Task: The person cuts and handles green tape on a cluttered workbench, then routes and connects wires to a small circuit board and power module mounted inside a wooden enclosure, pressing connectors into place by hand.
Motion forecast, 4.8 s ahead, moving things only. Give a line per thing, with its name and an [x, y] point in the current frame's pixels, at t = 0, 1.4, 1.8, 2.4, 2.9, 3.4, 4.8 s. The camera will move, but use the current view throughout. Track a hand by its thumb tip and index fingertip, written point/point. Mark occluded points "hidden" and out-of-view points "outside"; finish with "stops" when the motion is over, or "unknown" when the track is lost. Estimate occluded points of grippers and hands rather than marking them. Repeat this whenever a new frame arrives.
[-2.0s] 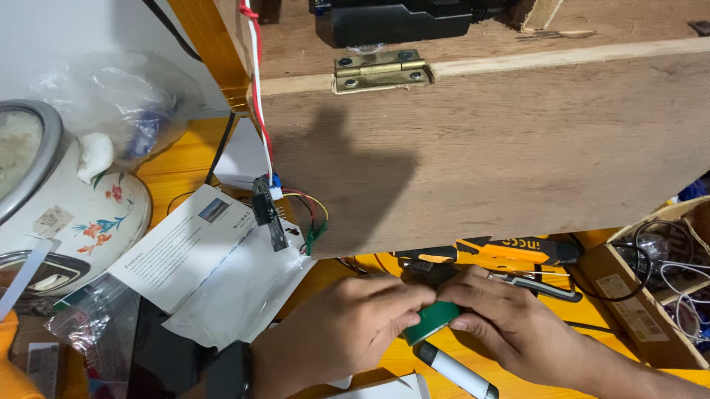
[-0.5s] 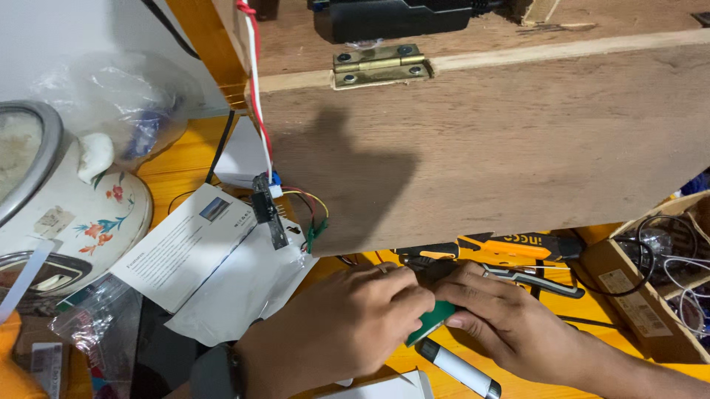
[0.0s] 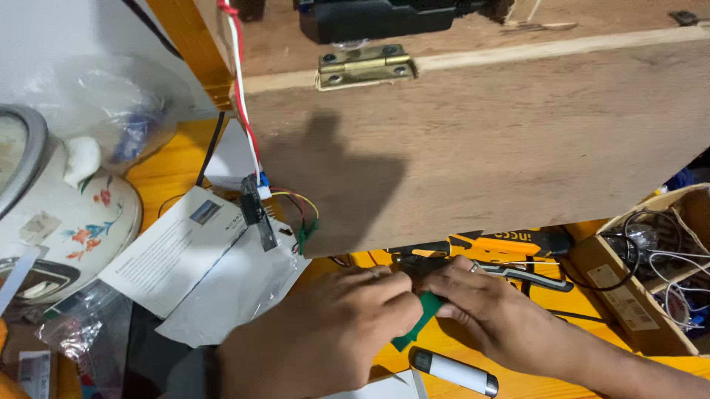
green tape roll: [417, 320] [429, 339] [422, 330] [412, 313] [405, 308] [406, 311] [390, 299]
orange and black utility knife: [499, 243] [499, 243] [499, 243] [499, 243] [476, 244] [482, 250] [480, 297]
left hand: [386, 340]/[393, 326] [446, 312]/[435, 279] [440, 313]/[436, 301] [429, 328]/[427, 278] [421, 323]/[423, 273] [421, 329]/[423, 269] [414, 317]/[402, 255]
right hand: [439, 319]/[422, 288] [458, 294]/[460, 285] [486, 276]/[475, 253] [532, 266]/[521, 230] [529, 271]/[522, 234] [520, 270]/[515, 227] [519, 292]/[501, 283]

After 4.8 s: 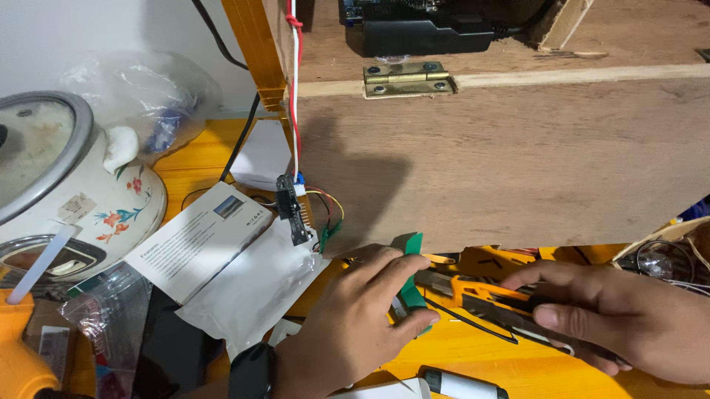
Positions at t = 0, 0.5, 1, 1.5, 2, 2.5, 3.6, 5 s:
green tape roll: [410, 304] [410, 304] [410, 306] [413, 312] [423, 313] [418, 310] [431, 333] [453, 349]
orange and black utility knife: [505, 305] [511, 313] [507, 318] [528, 302] [520, 268] [480, 281] [463, 300] [539, 242]
strip of green tape: hidden hidden hidden [410, 239] [443, 286] [425, 263] [417, 246] [417, 246]
left hand: [434, 323]/[424, 261] [431, 326]/[421, 264] [433, 324]/[425, 261] [435, 340]/[424, 242] [437, 343]/[439, 246] [435, 324]/[412, 256] [445, 372]/[434, 284] [450, 358]/[463, 343]
right hand: [535, 307]/[515, 298] [548, 320]/[527, 304] [532, 335]/[514, 312] [573, 360]/[547, 306] [489, 309]/[489, 277] [473, 320]/[456, 285] [445, 330]/[452, 292] [486, 302]/[491, 282]

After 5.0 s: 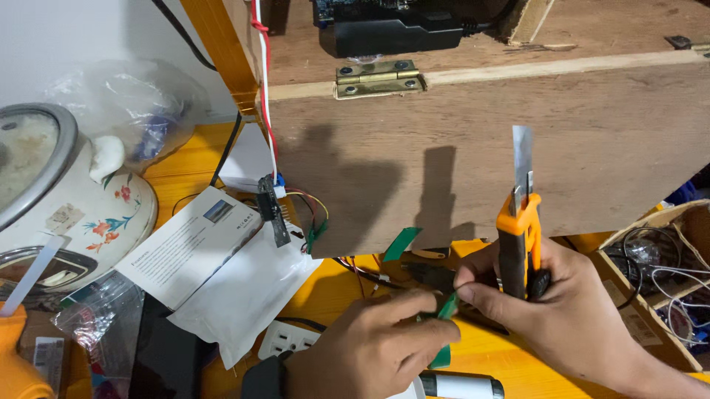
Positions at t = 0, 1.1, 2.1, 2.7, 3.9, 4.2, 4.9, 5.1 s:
green tape roll: [438, 344] [418, 333] [417, 331] [413, 322] [395, 329] [399, 323] [422, 321] [426, 323]
orange and black utility knife: [519, 235] [505, 316] [503, 327] [534, 301] [514, 271] stops
strip of green tape: hidden hidden hidden [410, 254] [447, 288] [405, 289] [452, 288] [456, 286]
thin red wire: [359, 358] [359, 358] [359, 358] [359, 358] [359, 358] [368, 355] [394, 345] [403, 341]
left hand: [435, 353]/[447, 338] [422, 350]/[422, 292] [423, 338]/[421, 282] [430, 332]/[421, 245] [377, 310]/[390, 287] [357, 377]/[348, 354] [367, 355]/[367, 346] [396, 337]/[394, 329]
right hand: [471, 296]/[476, 276] [529, 360]/[507, 301] [524, 372]/[498, 307] [555, 342]/[537, 281] [469, 286]/[462, 265] [410, 349]/[425, 293] [447, 329]/[462, 283] [444, 340]/[459, 284]

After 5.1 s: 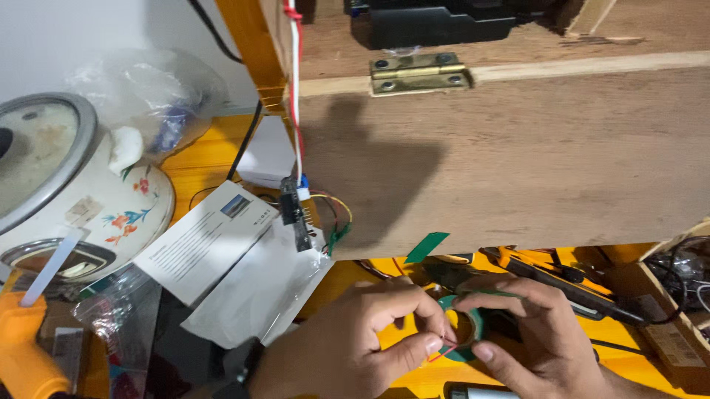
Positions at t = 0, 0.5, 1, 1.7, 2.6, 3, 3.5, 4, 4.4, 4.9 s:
strip of green tape: [496, 293] [509, 293] [491, 292] [477, 294] [474, 295] [457, 301] [452, 299] [445, 290] [445, 279] [444, 315]
thin red wire: [443, 351] [466, 326] [469, 318] [465, 318] [452, 318] [446, 328] hidden hidden hidden hidden
left hand: [437, 347]/[432, 337] [441, 334]/[430, 314] [448, 317]/[439, 301] [432, 328]/[439, 306] [431, 325]/[440, 279] [433, 326]/[436, 273] [437, 326]/[436, 276] [437, 320]/[424, 284] [439, 322]/[427, 295] [439, 328]/[435, 309]
right hand: [481, 349]/[500, 290] [493, 334]/[519, 287] [490, 336]/[508, 284] [481, 335]/[493, 288] [481, 307]/[475, 277] [460, 319]/[453, 285] [454, 319]/[447, 280] [463, 330]/[478, 284] [456, 324]/[454, 303] [455, 328]/[455, 316]

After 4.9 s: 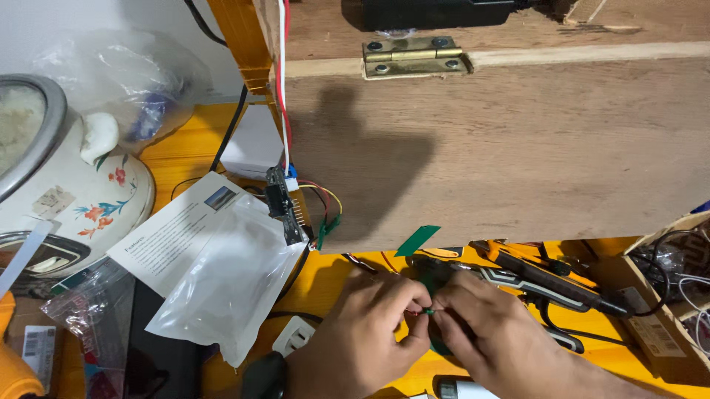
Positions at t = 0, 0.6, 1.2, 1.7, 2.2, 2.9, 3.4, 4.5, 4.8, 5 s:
strip of green tape: [429, 310] [436, 321] [438, 320] [443, 318] [442, 304] [453, 323] [446, 282] [442, 316] [442, 315] [446, 311]
thin red wire: hidden hidden [437, 334] [444, 332] [453, 331] hidden hidden [457, 326] [455, 322] hidden
left hand: [424, 324]/[421, 304] [431, 325]/[426, 317] [424, 315]/[425, 315] [429, 321]/[426, 306] [430, 326]/[420, 313] [434, 334]/[420, 330] [429, 320]/[421, 312] [425, 319]/[435, 299] [429, 314]/[427, 304] [427, 316]/[426, 306]
right hand: [440, 324]/[441, 311] [443, 330]/[442, 325] [457, 328]/[451, 309] [456, 341]/[443, 314] [457, 307]/[452, 310] [447, 332]/[448, 303] [455, 323]/[461, 307] [450, 307]/[448, 300] [437, 347]/[440, 298] [444, 325]/[452, 305]

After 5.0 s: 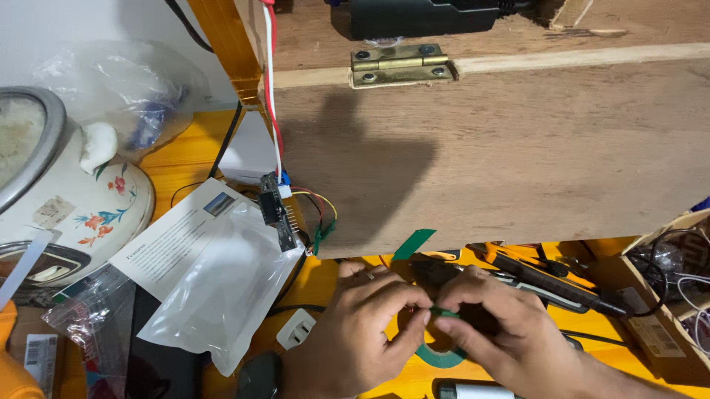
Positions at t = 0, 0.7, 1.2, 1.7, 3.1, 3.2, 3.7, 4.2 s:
strip of green tape: [444, 314] [444, 303] [440, 288] [432, 287] [441, 313] [443, 315] [450, 308] [449, 308]
thin red wire: hidden hidden hidden hidden [456, 315] [457, 317] [451, 317] [439, 321]
left hand: [425, 318]/[424, 309] [426, 330]/[415, 320] [424, 315]/[412, 309] [422, 316]/[414, 314] [425, 317]/[423, 305] [426, 320]/[422, 309] [426, 323]/[421, 313] [428, 331]/[417, 327]
right hand: [443, 327]/[450, 307] [444, 334]/[442, 283] [448, 327]/[449, 267] [446, 314]/[459, 284] [442, 343]/[451, 308] [442, 333]/[449, 308] [442, 353]/[446, 309] [445, 317]/[449, 318]

